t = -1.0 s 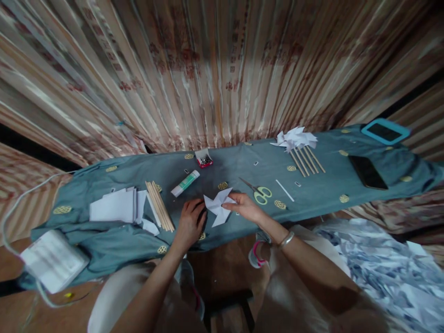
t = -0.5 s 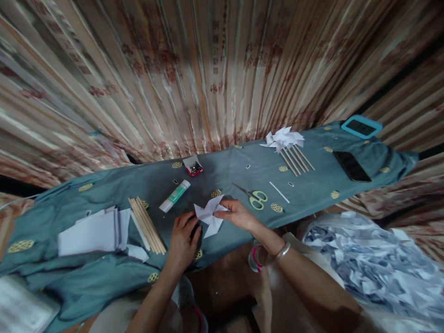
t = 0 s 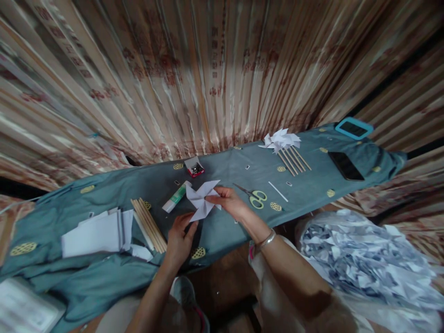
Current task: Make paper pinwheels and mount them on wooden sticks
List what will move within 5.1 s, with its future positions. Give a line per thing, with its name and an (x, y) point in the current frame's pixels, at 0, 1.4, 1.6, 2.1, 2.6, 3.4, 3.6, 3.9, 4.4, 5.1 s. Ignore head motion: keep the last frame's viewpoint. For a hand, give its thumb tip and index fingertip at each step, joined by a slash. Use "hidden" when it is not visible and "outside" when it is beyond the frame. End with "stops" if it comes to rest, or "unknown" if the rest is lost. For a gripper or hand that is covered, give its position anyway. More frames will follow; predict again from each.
white paper pinwheel: (203, 199) (196, 219) (199, 214) (198, 217) (197, 218) (203, 211) (205, 210) (210, 198) (207, 197) (205, 197)
left hand: (195, 221)/(198, 216) (203, 220)/(207, 216) (206, 220)/(211, 220) (207, 222)/(211, 224) (207, 221)/(209, 226) (205, 219)/(209, 220) (196, 215)/(200, 215) (192, 207)/(194, 206) (209, 207)/(208, 207) (205, 205)/(209, 209)
right hand: (204, 200)/(202, 198) (198, 217)/(196, 215) (200, 213)/(199, 212) (198, 216)/(196, 215) (198, 215)/(197, 214) (206, 209)/(203, 207) (209, 209)/(206, 207) (212, 200)/(212, 200) (208, 198)/(208, 199) (207, 199)/(209, 200)

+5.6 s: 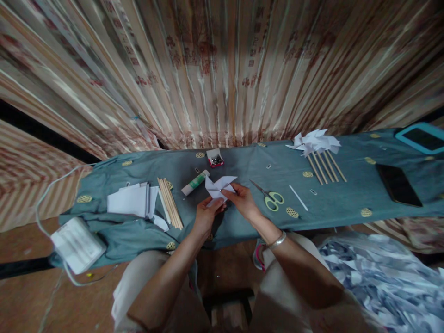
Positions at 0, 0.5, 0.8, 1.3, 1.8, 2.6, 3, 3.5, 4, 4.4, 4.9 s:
white paper pinwheel: (220, 188) (227, 186) (228, 188) (220, 206) (221, 207) (221, 205) (223, 204) (221, 206) (219, 207) (219, 206) (225, 202)
wooden stick: hidden hidden hidden hidden hidden hidden hidden hidden hidden (169, 199) (209, 201)
left hand: (225, 199)/(222, 199) (229, 204)/(226, 205) (220, 204)/(219, 204) (198, 186)/(199, 184) (214, 163)/(218, 163) (212, 158)/(214, 158) (167, 191)/(168, 191) (173, 197)/(170, 195) (170, 195)/(167, 190) (170, 193)/(167, 190) (211, 199)/(211, 197)
right hand: (221, 191)/(222, 191) (228, 187)/(228, 186) (230, 190)/(230, 189) (224, 207)/(222, 205) (225, 208)/(223, 206) (225, 205)/(224, 206) (227, 204)/(226, 205) (224, 206)/(224, 207) (222, 207)/(222, 208) (222, 206)/(222, 207) (231, 202)/(225, 199)

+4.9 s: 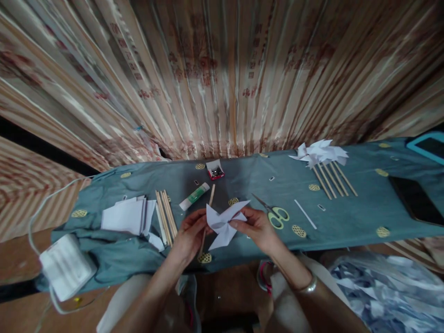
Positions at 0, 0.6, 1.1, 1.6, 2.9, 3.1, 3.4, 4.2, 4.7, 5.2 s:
white paper pinwheel: (225, 223) (219, 218) (220, 221) (221, 223) (227, 231) (227, 231) (227, 229) (233, 216) (232, 208) (223, 226)
wooden stick: (207, 220) (216, 229) (219, 232) (226, 225) (231, 232) (232, 233) (232, 233) (216, 243) (213, 246) (210, 283)
left hand: (210, 218)/(210, 215) (218, 228)/(216, 241) (218, 231)/(213, 246) (218, 236)/(213, 249) (223, 240)/(215, 246) (222, 242)/(215, 244) (223, 240)/(217, 244) (224, 233)/(222, 247) (226, 231)/(223, 239) (222, 262)/(222, 256)
right hand: (230, 223)/(224, 218) (228, 220)/(225, 219) (236, 223)/(228, 222) (237, 225)/(228, 221) (246, 241)/(234, 230) (247, 242)/(233, 231) (247, 241)/(233, 229) (238, 217)/(236, 213) (234, 211)/(236, 210) (222, 231)/(226, 226)

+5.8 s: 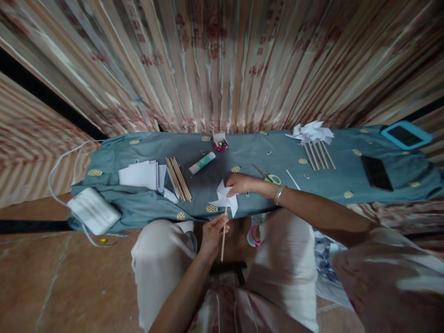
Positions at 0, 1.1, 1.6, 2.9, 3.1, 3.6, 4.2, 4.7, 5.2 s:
white paper pinwheel: (226, 197) (227, 197) (227, 198) (234, 167) (233, 162) (232, 164) (234, 160) (232, 157) (230, 155)
wooden stick: (224, 232) (226, 231) (226, 230) (228, 201) (227, 195) (226, 192) (226, 188) (226, 186) (226, 184)
left hand: (230, 218)/(228, 215) (230, 218)/(228, 215) (230, 217)/(228, 215) (235, 192)/(232, 188) (234, 187)/(232, 182) (232, 186)/(231, 185) (231, 183)/(230, 179) (230, 181)/(228, 176) (230, 179)/(227, 176)
right hand: (228, 197)/(232, 195) (231, 197)/(230, 195) (230, 198)/(229, 195) (235, 168)/(237, 170) (235, 163)/(236, 165) (235, 162)/(235, 164) (237, 157)/(234, 163) stops

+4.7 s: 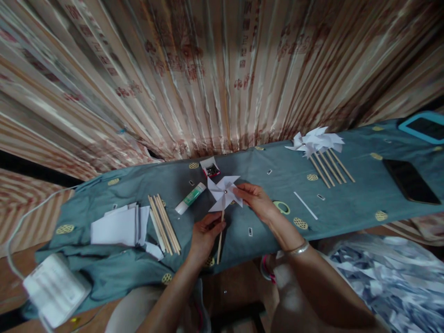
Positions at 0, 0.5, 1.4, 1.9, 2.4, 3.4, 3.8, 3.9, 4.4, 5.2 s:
white paper pinwheel: (225, 191) (222, 190) (220, 190) (223, 190) (219, 188) (206, 179) (211, 178) (212, 179) (220, 181) (229, 186)
wooden stick: (221, 229) (221, 227) (219, 226) (219, 227) (219, 224) (215, 217) (218, 215) (219, 216) (222, 219) (227, 225)
left hand: (226, 223)/(224, 215) (225, 221)/(222, 214) (224, 221)/(219, 214) (225, 222)/(221, 214) (224, 221)/(219, 213) (218, 211)/(213, 205) (219, 212)/(217, 207) (220, 213)/(218, 208) (227, 218)/(223, 213) (232, 223)/(228, 218)
right hand: (232, 191)/(232, 193) (231, 194)/(231, 195) (237, 187)/(235, 188) (236, 189)/(237, 191) (232, 194)/(233, 195) (212, 228)/(216, 229) (213, 231)/(217, 232) (212, 231)/(216, 232) (249, 177)/(247, 180) (241, 181)/(242, 181)

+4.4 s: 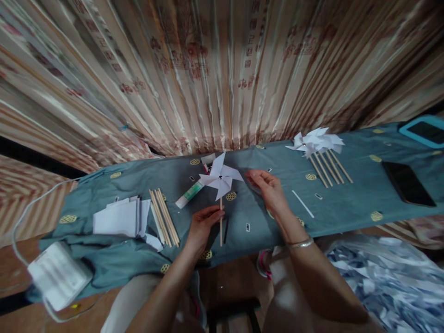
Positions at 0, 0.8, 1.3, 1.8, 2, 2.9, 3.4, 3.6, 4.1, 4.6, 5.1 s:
white paper pinwheel: (220, 177) (229, 182) (227, 181) (224, 179) (223, 179) (222, 178) (233, 186) (232, 185) (229, 184) (224, 181) (224, 181)
wooden stick: (221, 214) (225, 220) (224, 217) (223, 215) (222, 214) (220, 216) (224, 223) (224, 223) (223, 221) stops
left hand: (226, 213)/(222, 208) (230, 217)/(227, 213) (229, 216)/(225, 211) (228, 214)/(223, 209) (228, 214)/(222, 209) (224, 215)/(221, 209) (231, 222)/(228, 217) (230, 222)/(227, 216) (229, 220)/(226, 215) stops
right hand: (249, 173)/(246, 177) (241, 178)/(241, 178) (239, 179)/(239, 182) (235, 181)/(236, 185) (235, 183)/(236, 188) (240, 176)/(236, 181) (252, 166)/(241, 172) (250, 167)/(240, 173) (240, 179)/(239, 176) (235, 183)/(234, 181) (239, 177)/(236, 178)

